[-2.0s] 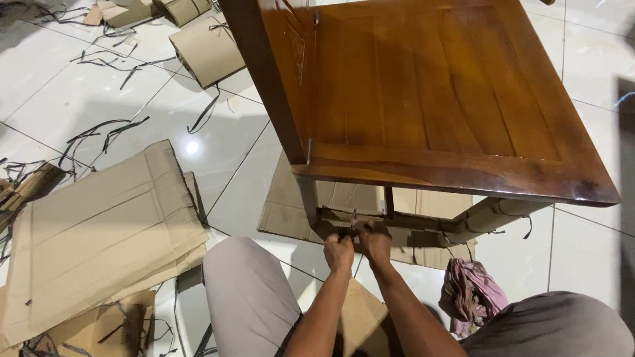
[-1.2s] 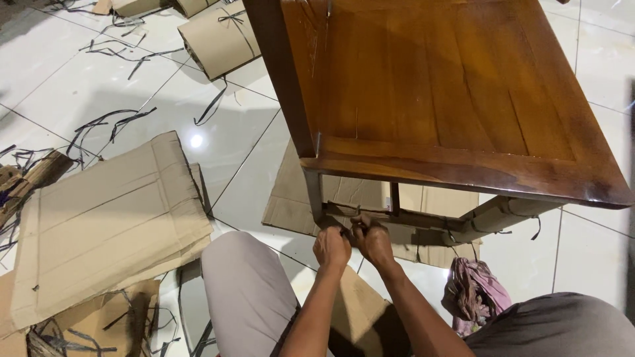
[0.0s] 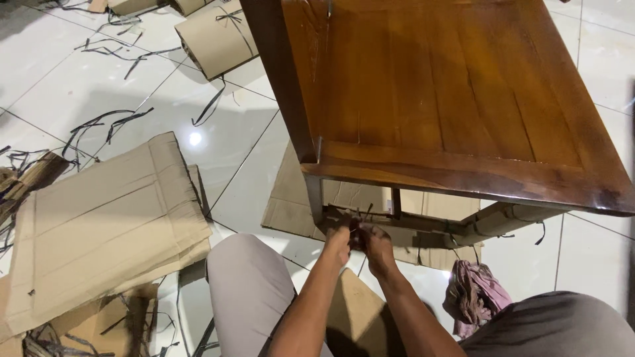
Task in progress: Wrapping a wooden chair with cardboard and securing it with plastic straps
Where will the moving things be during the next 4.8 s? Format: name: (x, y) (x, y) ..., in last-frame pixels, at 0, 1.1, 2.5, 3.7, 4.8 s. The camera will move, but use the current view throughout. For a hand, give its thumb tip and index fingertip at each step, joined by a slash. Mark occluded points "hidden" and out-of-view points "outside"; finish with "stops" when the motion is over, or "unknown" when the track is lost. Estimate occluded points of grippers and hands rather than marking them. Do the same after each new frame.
left hand: (345, 219)/(336, 222) (342, 229)/(339, 235) (348, 203)/(351, 203) (346, 205)/(348, 204) (360, 214)/(351, 202)
right hand: (363, 227)/(359, 228) (361, 235)/(355, 228) (364, 246)/(364, 245) (358, 249)/(360, 246) (365, 236)/(361, 225)

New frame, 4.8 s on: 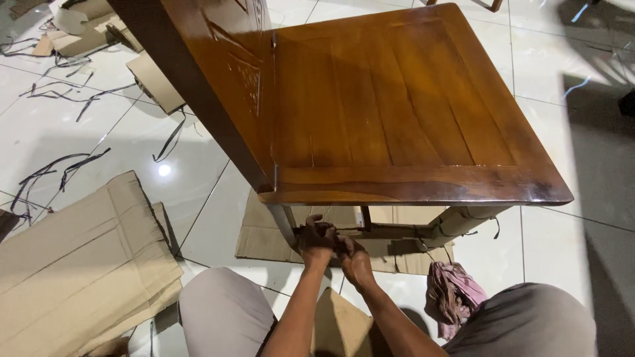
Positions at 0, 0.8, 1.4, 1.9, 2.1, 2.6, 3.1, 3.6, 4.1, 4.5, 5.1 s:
left hand: (333, 231)/(322, 219) (329, 232)/(323, 221) (333, 234)/(326, 218) (333, 240)/(327, 244) (329, 250)/(323, 253) (329, 234)/(319, 216) (323, 246)/(323, 249) (325, 243)/(321, 236) (324, 246)/(322, 241) (322, 249)/(323, 247) (324, 242)/(323, 252)
right hand: (339, 252)/(333, 242) (337, 242)/(338, 236) (339, 240)/(341, 234) (334, 232)/(340, 225) (333, 231)/(335, 232) (332, 236)/(331, 232) (332, 235)/(330, 233) (333, 236)/(329, 234) (333, 238)/(330, 235) (333, 238)/(331, 234) (335, 238)/(340, 231)

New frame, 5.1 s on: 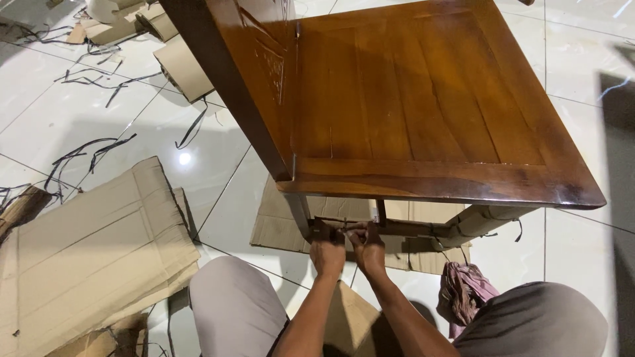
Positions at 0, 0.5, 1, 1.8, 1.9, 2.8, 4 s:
varnished wooden chair: (386, 103) (386, 103) (386, 103) (386, 103) (386, 103) (382, 108) (402, 76)
black plastic strap: (344, 228) (342, 226) (344, 227) (346, 234) (348, 234) (429, 185) (429, 185)
flat creased cardboard mat: (360, 208) (360, 208) (360, 208) (360, 208) (360, 208) (360, 208) (369, 177)
left hand: (336, 239)/(335, 248) (327, 221)/(321, 220) (337, 246)/(331, 249) (339, 224)/(335, 225) (338, 225)/(333, 225) (299, 223)/(287, 219) (345, 209)/(330, 193)
right hand: (348, 235)/(354, 228) (355, 241)/(360, 235) (354, 240)/(358, 234) (354, 251)/(353, 247) (355, 253)/(355, 250) (452, 243)/(488, 234) (476, 188)/(500, 164)

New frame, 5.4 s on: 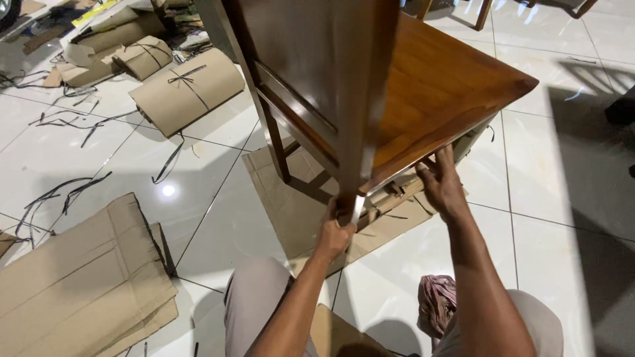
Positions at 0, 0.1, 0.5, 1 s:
left hand: (354, 227)/(347, 199) (359, 229)/(355, 202) (362, 232)/(358, 205) (365, 240)/(365, 217)
right hand: (418, 170)/(436, 137) (424, 169)/(443, 138) (399, 208)/(408, 192) (363, 235)/(367, 220)

